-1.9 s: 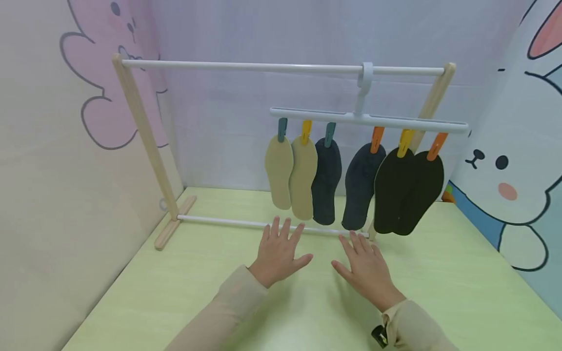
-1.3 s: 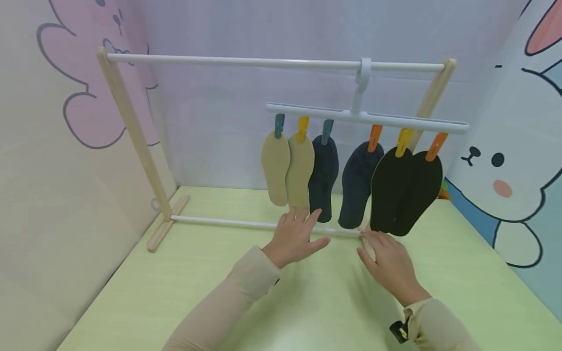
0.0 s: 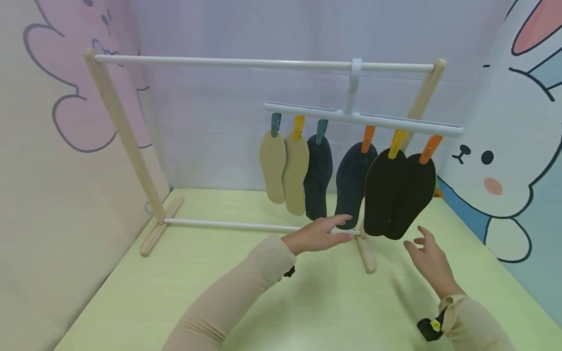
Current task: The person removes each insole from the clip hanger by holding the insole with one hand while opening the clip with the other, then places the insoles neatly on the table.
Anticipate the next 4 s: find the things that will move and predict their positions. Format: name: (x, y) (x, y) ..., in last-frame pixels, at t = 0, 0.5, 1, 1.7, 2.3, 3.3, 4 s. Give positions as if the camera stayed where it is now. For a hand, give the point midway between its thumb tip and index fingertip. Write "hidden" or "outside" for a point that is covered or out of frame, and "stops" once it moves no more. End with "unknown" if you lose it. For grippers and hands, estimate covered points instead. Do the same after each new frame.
black insole: (414, 196) (414, 199) (403, 209) (381, 229) (370, 232) (373, 228) (358, 223)
white clip hanger with insoles: (355, 118) (355, 118) (354, 120) (352, 120) (344, 120) (333, 117) (305, 115)
left hand: (351, 226) (355, 221) (358, 211) (370, 205) (382, 182) (386, 162) (368, 162)
right hand: (413, 232) (408, 226) (387, 235) (370, 259) (359, 264) (364, 262) (353, 252)

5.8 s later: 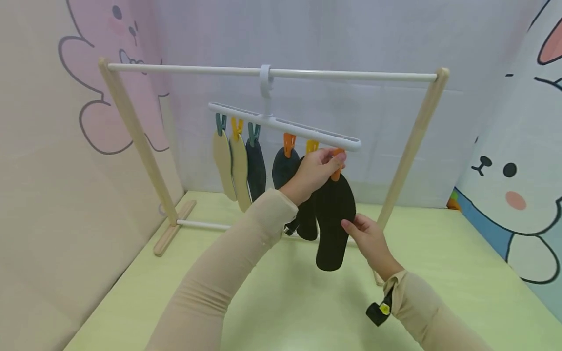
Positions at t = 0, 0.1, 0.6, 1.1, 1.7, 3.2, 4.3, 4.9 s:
right hand: (340, 223) (340, 214) (336, 203) (340, 203) (340, 202) (340, 203) (343, 207) (342, 208)

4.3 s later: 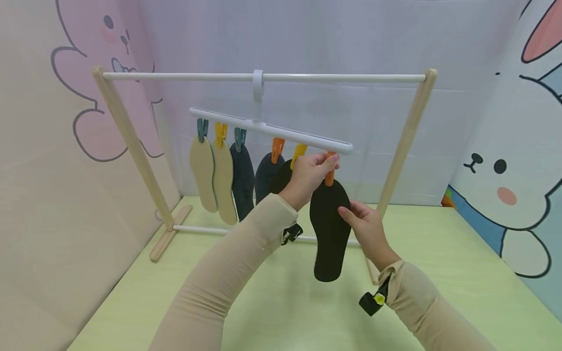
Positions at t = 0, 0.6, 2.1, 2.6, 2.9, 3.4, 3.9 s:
black insole: (330, 229) (330, 231) (334, 235) (336, 238) (339, 240) (341, 246) (344, 257)
white clip hanger with insoles: (265, 129) (263, 129) (257, 127) (258, 128) (258, 127) (256, 127) (253, 127)
left hand: (338, 161) (336, 159) (331, 151) (329, 150) (328, 148) (326, 149) (322, 148)
right hand: (337, 207) (336, 209) (339, 215) (342, 217) (346, 219) (348, 224) (348, 228)

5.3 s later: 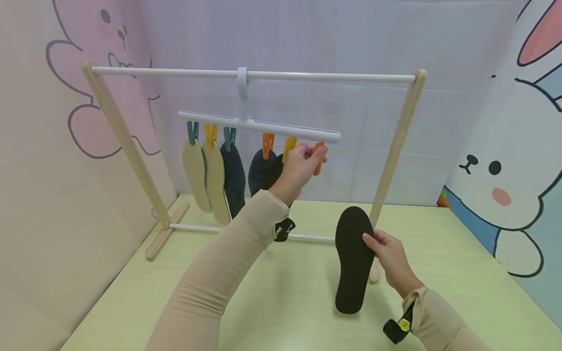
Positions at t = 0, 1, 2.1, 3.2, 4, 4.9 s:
black insole: (354, 258) (370, 267) (383, 275) (390, 285) (394, 292) (395, 294)
right hand: (359, 235) (374, 242) (388, 249) (392, 256) (396, 261) (397, 265)

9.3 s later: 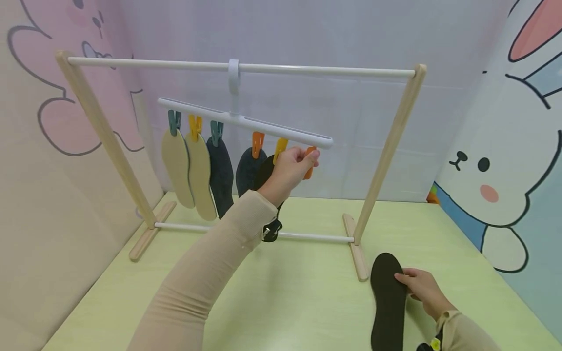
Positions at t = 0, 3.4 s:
left hand: (316, 158) (311, 146)

